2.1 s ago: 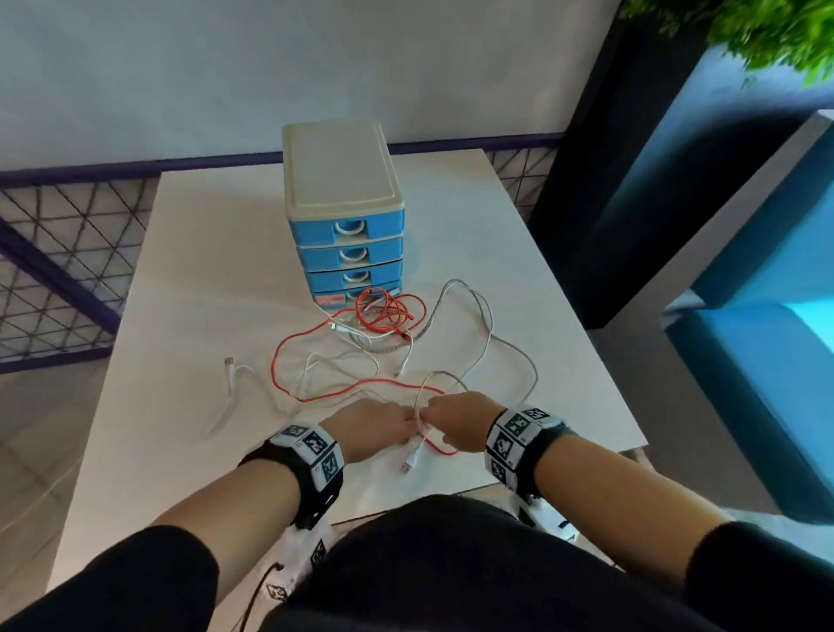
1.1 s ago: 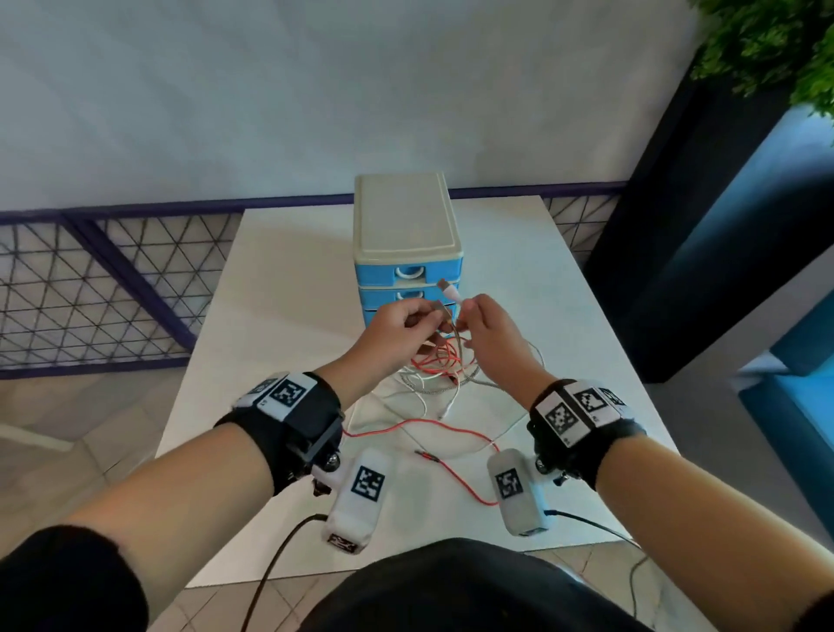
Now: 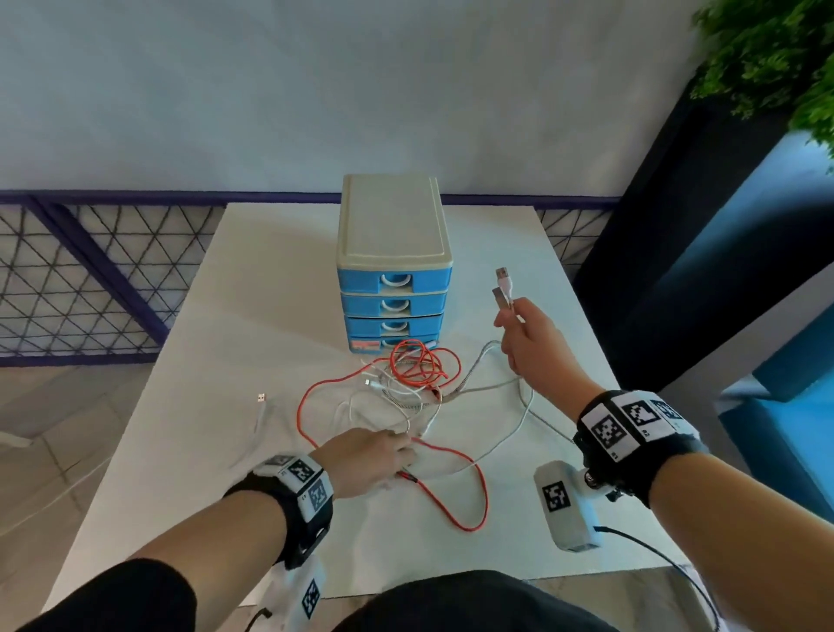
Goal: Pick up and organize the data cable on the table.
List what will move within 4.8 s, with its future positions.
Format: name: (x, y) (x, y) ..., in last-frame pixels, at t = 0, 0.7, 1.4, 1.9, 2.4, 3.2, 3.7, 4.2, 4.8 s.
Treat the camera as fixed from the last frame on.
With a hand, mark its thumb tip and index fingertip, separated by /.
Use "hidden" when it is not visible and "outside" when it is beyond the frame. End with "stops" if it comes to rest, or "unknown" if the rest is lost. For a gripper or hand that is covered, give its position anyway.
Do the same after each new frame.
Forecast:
bunch of red and white data cables: (420, 397) (417, 395) (384, 412) (390, 395) (403, 390) (390, 380) (386, 380) (367, 393) (392, 386)
left hand: (393, 478)/(403, 457) (428, 335)/(427, 322) (286, 475)/(264, 483) (308, 452)/(314, 464) (297, 461)/(318, 471) (398, 273)/(377, 248) (379, 281)/(381, 268) (306, 289)/(314, 288) (271, 427)/(253, 425)
right hand: (507, 312)/(499, 327) (428, 311)/(418, 333) (408, 341)/(407, 372) (421, 300)/(417, 322) (426, 308)/(412, 318) (399, 284)/(394, 309) (382, 292)/(378, 318) (343, 297)/(350, 320) (382, 313)/(384, 332)

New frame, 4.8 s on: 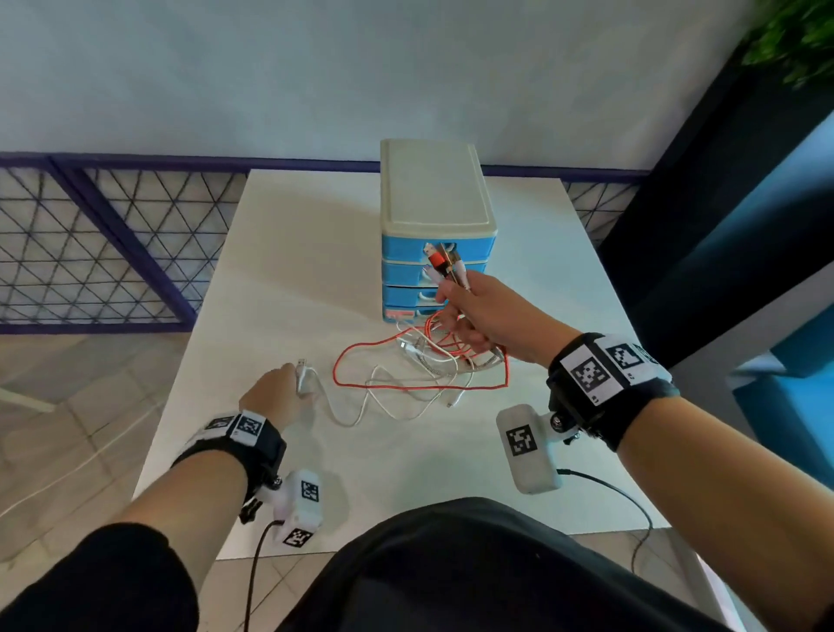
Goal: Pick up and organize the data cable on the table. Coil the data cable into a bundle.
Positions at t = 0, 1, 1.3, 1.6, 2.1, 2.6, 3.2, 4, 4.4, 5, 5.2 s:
bunch of red and white data cables: (437, 354) (449, 335) (457, 338) (461, 331) (468, 329) (473, 335) (466, 339) (436, 339) (453, 344) (466, 344) (456, 348)
left hand: (312, 392)/(294, 390) (427, 242)/(432, 254) (436, 245)/(434, 234) (392, 273)/(401, 267) (428, 337)/(422, 344) (494, 300)/(494, 320) (457, 334)/(451, 354) (385, 375)/(380, 376) (487, 260)/(489, 253) (507, 263)/(496, 315) (484, 269)/(486, 309)
right hand: (438, 281)/(439, 300) (438, 224)/(431, 247) (456, 222)/(460, 250) (523, 190)/(505, 203) (500, 187)/(487, 214) (477, 186)/(467, 219) (520, 173)/(511, 198) (547, 115)/(533, 141) (526, 160)/(520, 187) (516, 155)/(503, 190) (513, 155)/(501, 185)

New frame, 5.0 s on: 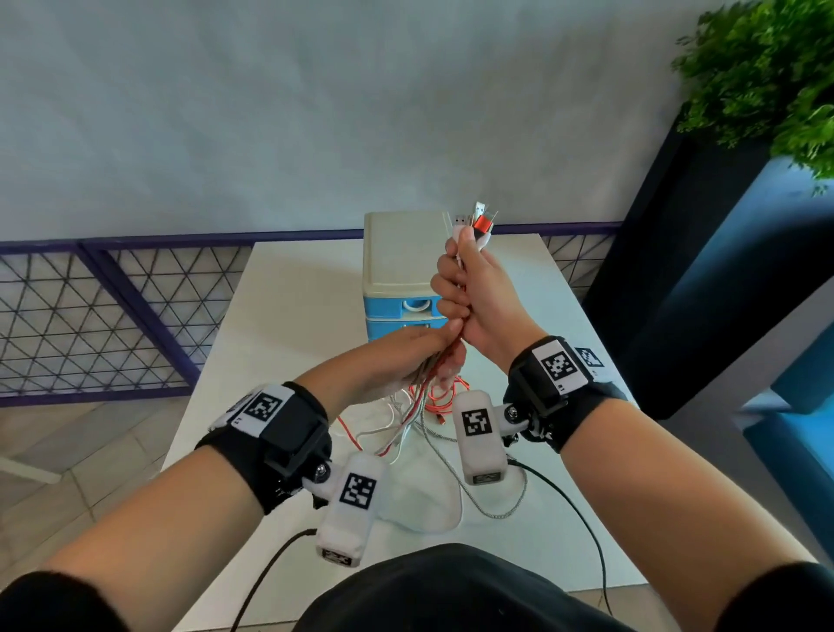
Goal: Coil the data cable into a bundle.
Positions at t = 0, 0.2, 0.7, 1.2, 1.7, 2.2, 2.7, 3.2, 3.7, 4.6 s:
bunch of red and white data cables: (430, 394) (421, 398) (420, 404) (416, 386) (414, 379) (407, 387) (400, 386) (394, 378) (390, 371) (403, 383)
left hand: (462, 318)/(455, 365) (443, 324)/(445, 360) (453, 332)/(459, 369) (425, 337)/(416, 351) (432, 343)/(415, 301) (434, 351)/(413, 299) (423, 329)/(402, 337) (371, 346)/(357, 355) (387, 293)/(413, 316) (407, 309)/(415, 333)
right hand: (463, 227)/(452, 256) (461, 226)/(451, 251) (467, 226)/(453, 257) (435, 262)/(451, 289) (417, 286)/(396, 313) (401, 310)/(421, 357) (406, 312)/(430, 338) (425, 269)/(434, 297) (429, 295)/(437, 323) (430, 291)/(431, 311)

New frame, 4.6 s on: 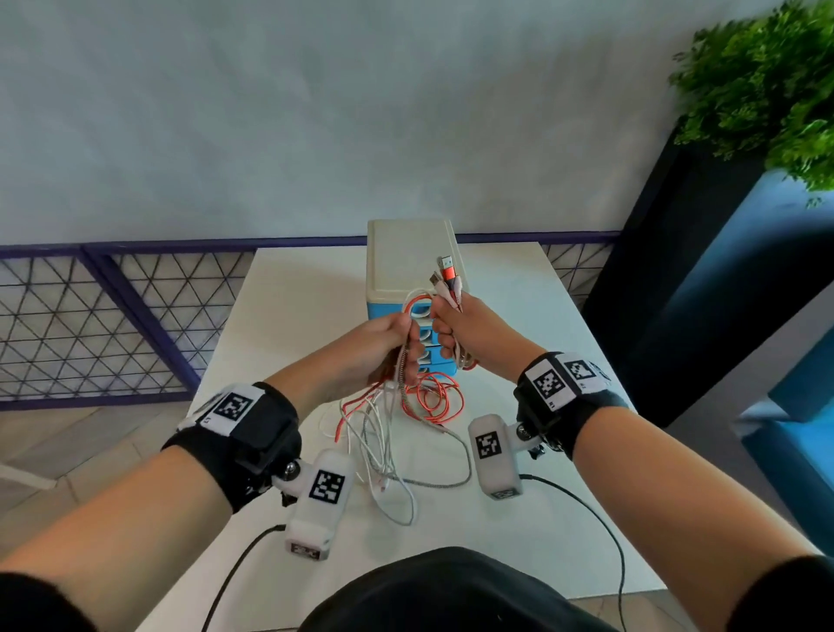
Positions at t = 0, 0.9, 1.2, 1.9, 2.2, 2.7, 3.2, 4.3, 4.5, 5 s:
bunch of red and white data cables: (407, 388) (415, 397) (420, 392) (428, 385) (420, 383) (411, 386) (416, 377) (422, 362) (424, 366) (424, 346)
left hand: (412, 315)/(419, 339) (445, 341)/(449, 339) (459, 362)/(447, 382) (450, 375)/(433, 397) (407, 395)/(400, 414) (399, 372)/(408, 356) (411, 347)/(401, 409) (419, 330)/(391, 296) (416, 341)/(400, 335) (396, 347)/(394, 376)
right hand: (433, 298)/(434, 317) (408, 301)/(421, 332) (425, 289)/(429, 319) (474, 255)/(468, 281) (483, 227)/(478, 258) (464, 242)/(469, 275) (492, 239)/(497, 268) (414, 332)/(400, 341) (413, 347)/(404, 356) (428, 318)/(427, 333)

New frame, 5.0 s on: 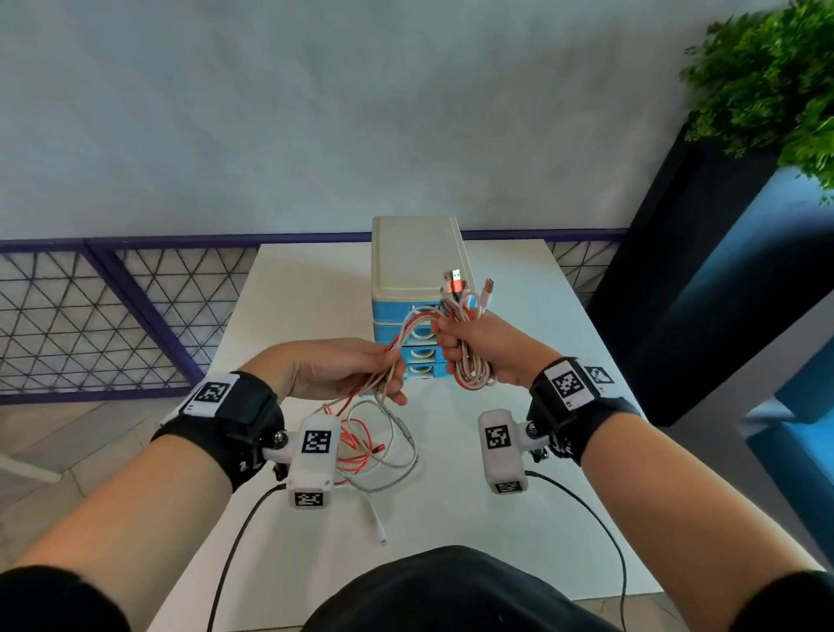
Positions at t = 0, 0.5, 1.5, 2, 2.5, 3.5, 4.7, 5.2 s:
bunch of red and white data cables: (430, 345) (434, 359) (443, 349) (467, 316) (451, 335) (452, 335) (452, 341) (452, 343)
left hand: (402, 347)/(400, 376) (439, 333)/(437, 357) (443, 398)/(433, 411) (364, 411)/(363, 423) (465, 359)/(463, 355) (429, 327)/(423, 317) (403, 320)/(402, 356) (452, 336)/(455, 359)
right hand: (434, 318)/(433, 332) (445, 285)/(434, 322) (474, 251)/(473, 273) (503, 215)/(504, 238) (454, 246)/(462, 269) (429, 295)/(413, 314) (430, 309)/(432, 330) (426, 281)/(419, 331)

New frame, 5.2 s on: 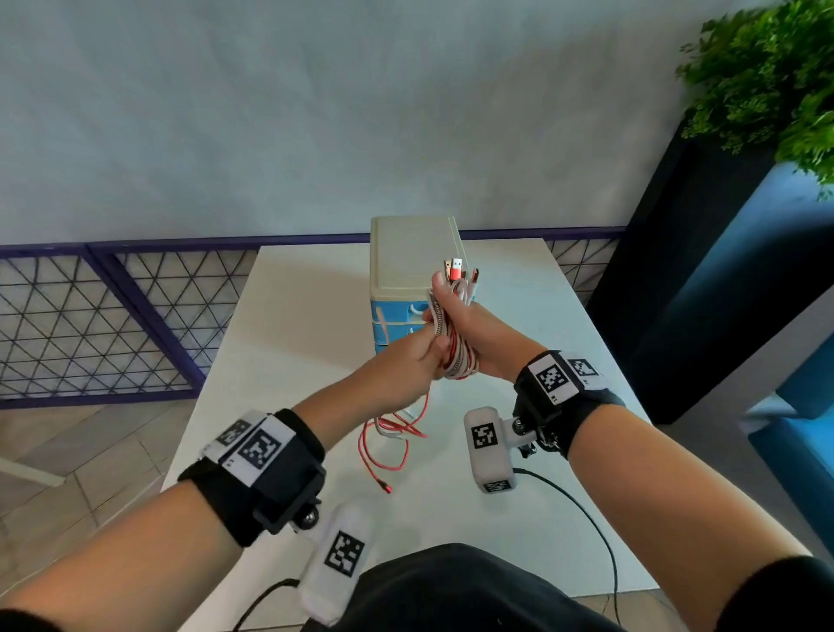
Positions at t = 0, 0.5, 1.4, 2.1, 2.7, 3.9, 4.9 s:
bunch of red and white data cables: (450, 341) (451, 335) (459, 332) (476, 332) (441, 363) (476, 330) (465, 325)
left hand: (449, 334)/(452, 357) (452, 344)/(444, 364) (455, 393)/(436, 414) (408, 372)/(409, 387) (413, 354)/(405, 326) (363, 345)/(369, 366) (359, 365)/(346, 371)
right hand: (423, 280)/(417, 329) (425, 303)/(428, 319) (446, 264)/(455, 289) (455, 286)/(470, 298) (398, 350)/(397, 367) (450, 310)/(460, 317) (434, 298)/(441, 304)

